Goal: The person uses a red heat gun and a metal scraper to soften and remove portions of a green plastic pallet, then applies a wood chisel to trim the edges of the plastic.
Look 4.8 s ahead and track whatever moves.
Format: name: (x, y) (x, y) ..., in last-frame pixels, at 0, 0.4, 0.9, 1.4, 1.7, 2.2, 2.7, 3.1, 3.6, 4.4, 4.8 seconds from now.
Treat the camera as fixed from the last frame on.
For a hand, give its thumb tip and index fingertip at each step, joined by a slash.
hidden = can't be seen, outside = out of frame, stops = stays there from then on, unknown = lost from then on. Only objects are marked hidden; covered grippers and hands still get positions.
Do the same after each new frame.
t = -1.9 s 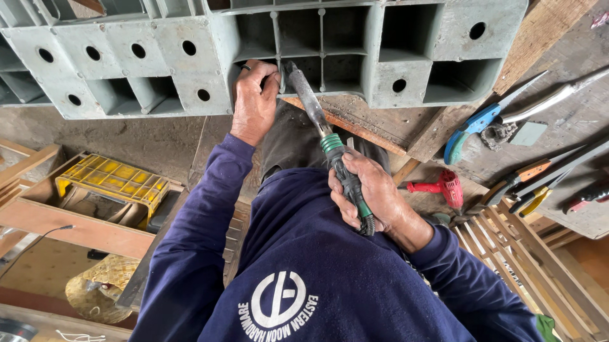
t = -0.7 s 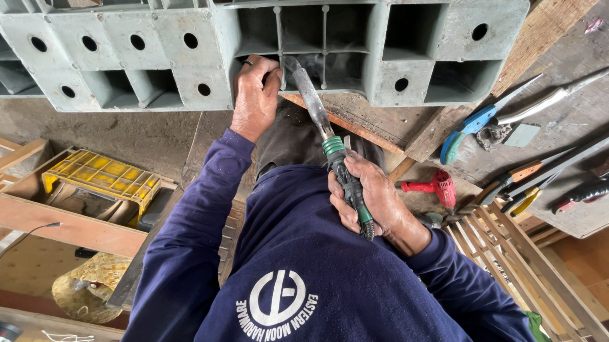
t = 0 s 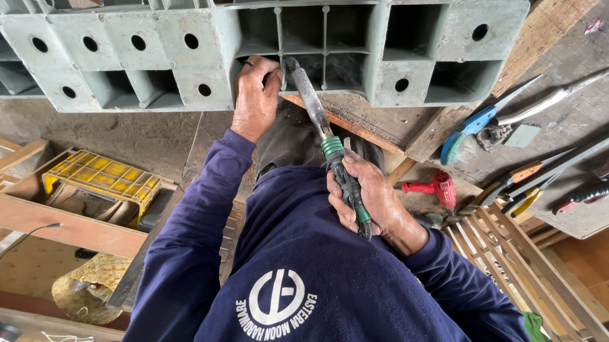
green-handled soldering iron with flat blade tip: (331, 145) (334, 148) (333, 149) (331, 149) (331, 149) (340, 145) (332, 137) (324, 132) (344, 126) (354, 142) (331, 122)
left hand: (278, 73)/(279, 71) (277, 72)/(279, 72) (278, 72)/(279, 70) (279, 72)/(280, 72) (279, 73)/(281, 72) (272, 82)/(276, 63) (220, 9)/outside (216, 4)/outside (221, 4)/outside (217, 4)/outside (221, 9)/outside
right hand: (350, 157)/(334, 163) (354, 161)/(341, 174) (352, 161)/(339, 178) (350, 160)/(337, 180) (349, 161)/(336, 178) (344, 168)/(340, 149) (342, 149)/(330, 148) (335, 143)/(324, 142) (352, 138)/(347, 118) (364, 151)/(355, 138) (355, 126)/(333, 134)

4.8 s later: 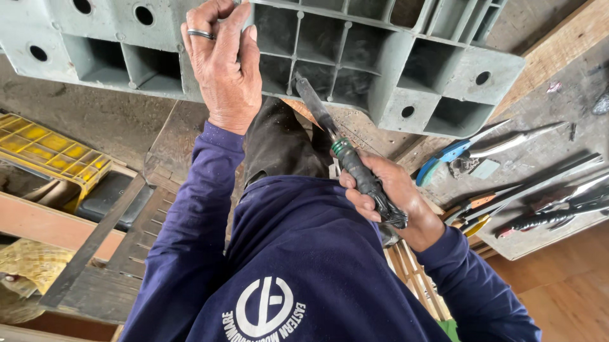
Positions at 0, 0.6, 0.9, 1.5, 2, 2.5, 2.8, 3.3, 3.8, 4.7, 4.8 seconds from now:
right hand: (364, 154)/(341, 158) (366, 158)/(332, 155) (367, 149)/(343, 158) (368, 141)/(360, 178) (363, 153)/(331, 151) (368, 156)/(332, 154) (362, 149)/(330, 149) (360, 152)/(324, 152) (362, 146)/(328, 148) (360, 152)/(326, 152) (359, 152)/(325, 150)

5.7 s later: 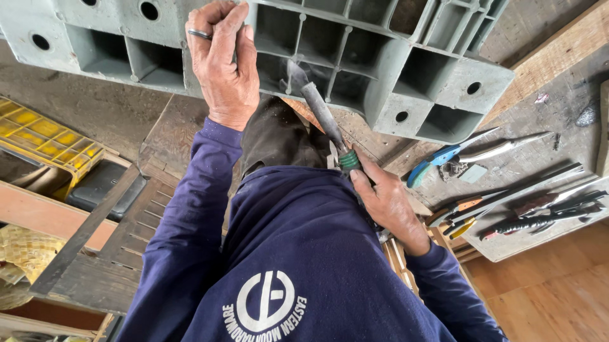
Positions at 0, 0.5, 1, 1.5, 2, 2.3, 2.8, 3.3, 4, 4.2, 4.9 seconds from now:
green-handled soldering iron with flat blade tip: (347, 159) (354, 154) (302, 178) (276, 157) (266, 145) (257, 141) (257, 143) (258, 142) (257, 141) stops
left hand: (245, 28)/(246, 8) (250, 35)/(254, 14) outside outside outside outside/(334, 4) stops
right hand: (354, 176)/(356, 147) (353, 175)/(365, 146) (288, 200)/(311, 174) (252, 178)/(289, 159) (238, 169)/(255, 152) (227, 154)/(249, 147) (226, 157)/(247, 149) (228, 156)/(247, 149) (227, 157)/(249, 148) (227, 156)/(249, 148) (234, 153)/(251, 146)

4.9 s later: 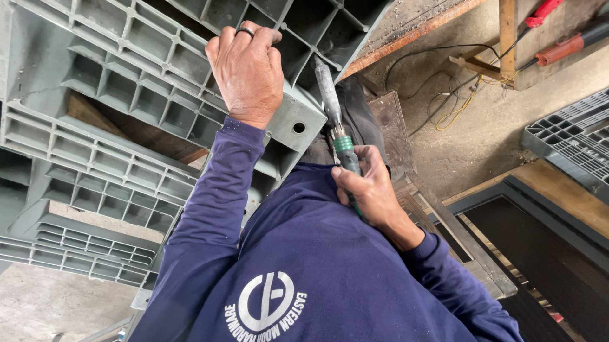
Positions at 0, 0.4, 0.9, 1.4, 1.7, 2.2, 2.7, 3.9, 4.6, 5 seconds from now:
green-handled soldering iron with flat blade tip: (343, 143) (345, 143) (342, 142) (343, 148) (350, 151) (372, 155) (377, 139) (372, 122) (387, 112) (413, 75)
left hand: (270, 46)/(277, 37) (272, 48)/(277, 38) (270, 47)/(277, 40) (269, 46)/(275, 37) (268, 44)/(275, 36) (261, 48)/(270, 40) (260, 49)/(269, 40) (255, 47)/(263, 37) (255, 47)/(260, 35) (275, 41)/(269, 41)
right hand: (336, 170)/(347, 153) (337, 168)/(348, 153) (335, 168)/(345, 152) (335, 176)/(349, 156) (345, 182)/(356, 160) (384, 167)/(364, 165) (392, 149)/(366, 153) (390, 126)/(367, 133) (395, 122)/(388, 113) (418, 101)/(412, 75)

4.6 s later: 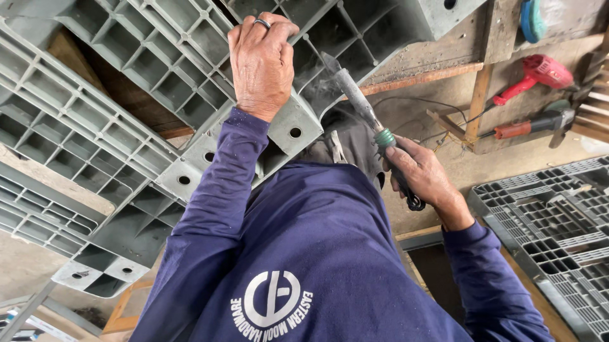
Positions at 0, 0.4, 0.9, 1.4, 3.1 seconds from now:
green-handled soldering iron with flat blade tip: (383, 139) (415, 112) (434, 97) (425, 91) (431, 78)
left hand: (283, 41)/(293, 32) (302, 42)/(295, 40) (315, 53)/(301, 55) (290, 11)/(281, 7) (276, 10)/(272, 5)
right hand: (390, 149)/(383, 140) (415, 136)/(413, 112) (443, 118)/(437, 90) (441, 102)/(427, 79) (456, 59)/(459, 88)

